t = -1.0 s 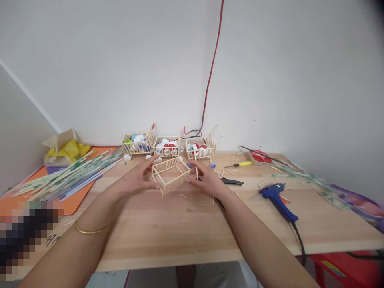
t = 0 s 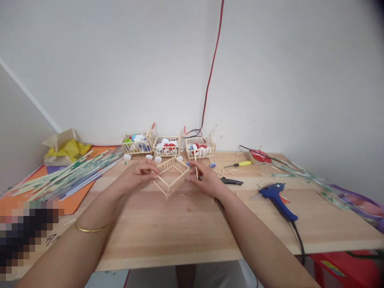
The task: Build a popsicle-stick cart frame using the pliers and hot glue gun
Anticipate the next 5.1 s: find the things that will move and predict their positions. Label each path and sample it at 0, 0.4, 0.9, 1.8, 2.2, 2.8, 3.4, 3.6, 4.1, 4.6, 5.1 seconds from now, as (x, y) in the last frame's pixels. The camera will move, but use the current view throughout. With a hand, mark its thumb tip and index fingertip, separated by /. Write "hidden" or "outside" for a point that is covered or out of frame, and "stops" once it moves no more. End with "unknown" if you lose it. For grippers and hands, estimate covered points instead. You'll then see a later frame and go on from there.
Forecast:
wooden stick cart frame: (171, 177) (172, 180) (172, 180) (171, 177) (173, 174) (174, 175) (175, 174) (175, 174) (179, 191) (180, 188) (176, 188)
thin wooden stick: (196, 170) (196, 169) (196, 166) (192, 166) (192, 166) (198, 162) (203, 158) (204, 163) (194, 159) (182, 166) (177, 168)
left hand: (161, 176)/(160, 177) (163, 182)/(163, 179) (161, 180)/(161, 184) (159, 168)/(160, 163) (160, 179)/(160, 156) (158, 177)/(161, 155) (161, 175)/(162, 163) (160, 176)/(164, 174) (163, 176)/(166, 174) (162, 170)/(163, 169) (163, 169)/(165, 166)
right hand: (190, 178)/(188, 165) (189, 179)/(188, 164) (191, 176)/(188, 166) (187, 179)/(185, 176) (186, 180)/(186, 179) (197, 169)/(188, 162) (214, 158)/(210, 156) (214, 158)/(209, 156) (203, 164)/(197, 162) (197, 169)/(189, 167) (192, 174)/(187, 174)

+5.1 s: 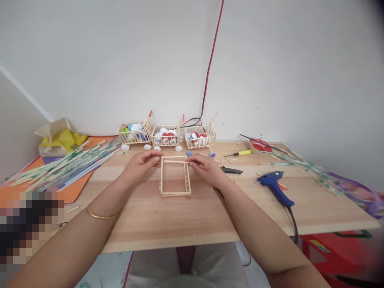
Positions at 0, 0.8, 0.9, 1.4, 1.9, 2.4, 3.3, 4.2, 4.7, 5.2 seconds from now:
left hand: (161, 158)/(163, 155) (163, 162)/(162, 162) stops

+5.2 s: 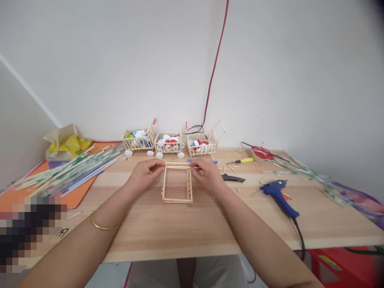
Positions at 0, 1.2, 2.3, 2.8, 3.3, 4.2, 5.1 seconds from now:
thin wooden stick: (178, 163) (187, 162) (178, 164) stops
right hand: (193, 169)/(189, 168) (209, 156)/(209, 148) (194, 169)/(189, 170) (194, 170)/(190, 170) stops

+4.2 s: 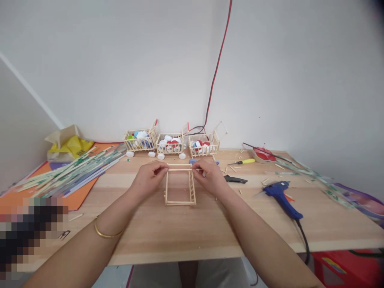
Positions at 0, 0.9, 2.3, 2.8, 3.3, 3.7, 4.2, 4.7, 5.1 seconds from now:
thin wooden stick: (180, 165) (180, 166) (180, 164) (180, 165) (180, 165) (180, 164) (184, 165) (183, 169) (184, 157)
thin wooden stick: hidden hidden hidden hidden hidden hidden hidden (182, 165) (233, 167)
left hand: (167, 169)/(169, 171) (168, 170)/(169, 171) (166, 169)/(167, 170) (165, 170)/(167, 171) (165, 170)/(167, 172) (164, 169)/(167, 171) (184, 178)/(189, 173) (177, 176)/(180, 176) (173, 164)/(175, 166)
right hand: (196, 170)/(193, 173) (195, 171)/(193, 174) (196, 170)/(193, 170) (197, 170)/(194, 170) (196, 170)/(194, 172) (197, 170)/(196, 172) (193, 174)/(191, 176) (192, 175)/(189, 170) (233, 167)/(230, 170)

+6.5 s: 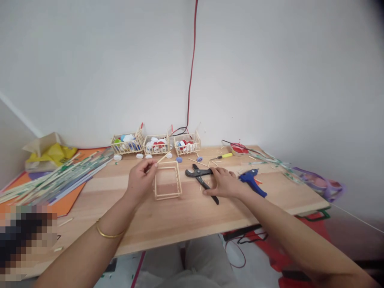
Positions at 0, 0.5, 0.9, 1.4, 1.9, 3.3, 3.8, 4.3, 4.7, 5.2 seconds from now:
black cutting pliers: (200, 176) (196, 158) (158, 154) (146, 156) (155, 158) (157, 139) hidden (136, 156) (168, 130) (146, 153)
thin wooden stick: (162, 158) (160, 157) (153, 153) (158, 160) (166, 162) (171, 181) (169, 171) (164, 158) (157, 154) (163, 157)
left hand: (157, 165)/(158, 165) (157, 165)/(157, 167) (152, 162)/(152, 163) (156, 164)/(156, 165) (161, 169)/(161, 170) (165, 183)/(164, 185) (162, 177)/(161, 180) (159, 167)/(159, 171) (155, 164)/(156, 167) (158, 165)/(157, 166)
right hand: (207, 191)/(210, 169) (216, 177)/(209, 164) (188, 177)/(182, 160) (181, 182)/(172, 167) (182, 184)/(174, 169) (193, 169)/(177, 183) (179, 166)/(176, 169) (166, 190)/(168, 150) (194, 156)/(191, 146) (185, 184)/(176, 163)

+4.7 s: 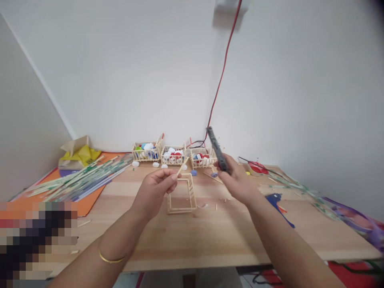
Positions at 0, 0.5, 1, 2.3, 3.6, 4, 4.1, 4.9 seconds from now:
black cutting pliers: (217, 150) (195, 184) (192, 187) (209, 190) (215, 202) (214, 196) (212, 196) (209, 201)
thin wooden stick: (182, 166) (185, 170) (189, 175) (197, 181) (198, 190) (190, 174) (189, 170) (176, 169)
left hand: (179, 176)/(179, 179) (180, 178)/(178, 177) (182, 183)/(181, 181) (185, 189)/(185, 191) (190, 191)/(186, 197) (182, 179)/(184, 180) (180, 177)/(182, 177) (181, 177)/(180, 178)
right hand: (216, 172)/(212, 161) (204, 201)/(196, 177) (202, 203)/(196, 182) (209, 200)/(213, 210) (213, 206)/(225, 230) (215, 208)/(224, 206) (214, 209)/(223, 199) (220, 180)/(220, 182)

